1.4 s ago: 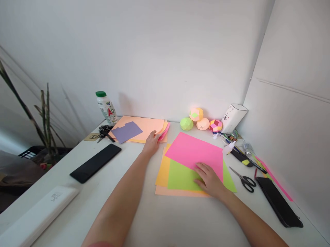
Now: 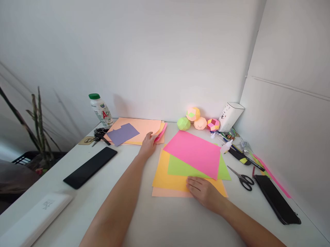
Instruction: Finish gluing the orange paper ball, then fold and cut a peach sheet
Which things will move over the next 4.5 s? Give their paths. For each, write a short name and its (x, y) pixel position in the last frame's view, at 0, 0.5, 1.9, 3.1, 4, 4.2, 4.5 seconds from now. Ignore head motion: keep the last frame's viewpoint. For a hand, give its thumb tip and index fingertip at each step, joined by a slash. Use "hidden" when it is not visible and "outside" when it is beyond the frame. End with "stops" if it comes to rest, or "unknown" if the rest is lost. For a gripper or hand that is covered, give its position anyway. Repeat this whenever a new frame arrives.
orange paper sheet: (173, 182) (174, 187) (167, 177) stops
peach paper sheet: (171, 193) (170, 201) hidden hidden hidden hidden hidden
left hand: (154, 143)/(158, 138) (154, 143)/(158, 137) (157, 139)/(154, 132) (153, 138)/(153, 137) (150, 138)/(150, 140) (152, 138)/(153, 139) (157, 140)/(154, 135)
right hand: (192, 189)/(185, 187) (189, 203)/(187, 200) (158, 132)/(158, 132) (158, 133)/(161, 130) (158, 132)/(157, 132) unknown

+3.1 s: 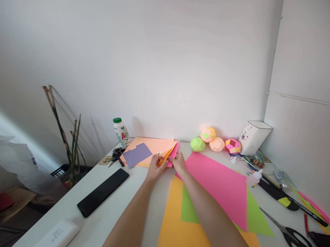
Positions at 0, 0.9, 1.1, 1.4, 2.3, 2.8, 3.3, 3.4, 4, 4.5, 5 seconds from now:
left hand: (165, 161)/(164, 160) (161, 162)/(161, 164) (163, 162)/(164, 162) (168, 165)/(165, 158) (163, 161)/(163, 159) (160, 162)/(159, 166) (166, 163)/(164, 162) (163, 162)/(163, 162) (164, 160)/(162, 158) (157, 159)/(155, 159) (164, 162)/(164, 157)

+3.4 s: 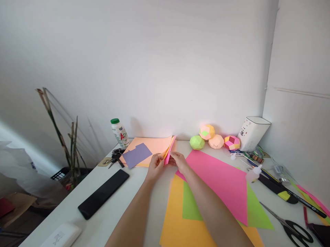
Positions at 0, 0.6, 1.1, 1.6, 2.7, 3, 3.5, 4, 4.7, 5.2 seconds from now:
left hand: (163, 160)/(163, 161) (164, 159)/(162, 157) (157, 158)/(155, 158) (164, 160)/(164, 156) (166, 161)/(165, 156) (161, 157)/(162, 158) (156, 155)/(155, 162) (163, 159)/(164, 159) (168, 162)/(168, 161) (169, 164)/(170, 163)
right hand: (169, 152)/(168, 155) (166, 157)/(165, 150) (176, 151)/(175, 151) (176, 147)/(170, 151) (174, 150)/(171, 152) (170, 152)/(166, 154) (167, 155)/(165, 155) (161, 163)/(160, 163) (217, 201)/(214, 187) (217, 201)/(214, 188)

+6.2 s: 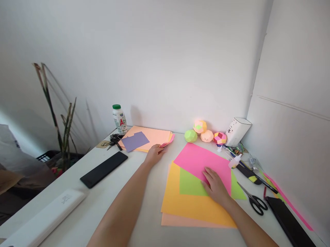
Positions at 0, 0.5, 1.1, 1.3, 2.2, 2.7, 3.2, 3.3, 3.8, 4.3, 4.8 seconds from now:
right hand: (202, 181)/(202, 172) (202, 181)/(201, 172) (202, 181)/(201, 172) (202, 181)/(201, 172) (202, 182)/(201, 173) (202, 182)/(201, 173) (202, 181)/(201, 172) (202, 181)/(201, 172) (202, 180)/(199, 176) (190, 211)/(186, 209) (180, 228)/(182, 229)

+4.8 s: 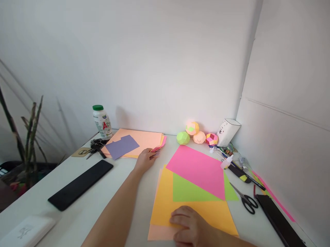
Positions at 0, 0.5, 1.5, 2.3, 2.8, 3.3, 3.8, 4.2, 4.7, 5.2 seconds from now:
left hand: (157, 156)/(158, 155) (157, 156)/(158, 156) (158, 156)/(158, 160) (143, 145)/(143, 149) (142, 149)/(141, 151) (153, 155)/(152, 148) (144, 151)/(146, 151) (150, 148)/(150, 155) (152, 148)/(154, 155) (156, 155)/(155, 153)
right hand: (176, 243)/(178, 243) (172, 245)/(176, 240) (177, 239)/(177, 239) (161, 147)/(161, 147) (162, 147)/(161, 147) (160, 146)/(160, 147) (157, 151)/(158, 147) stops

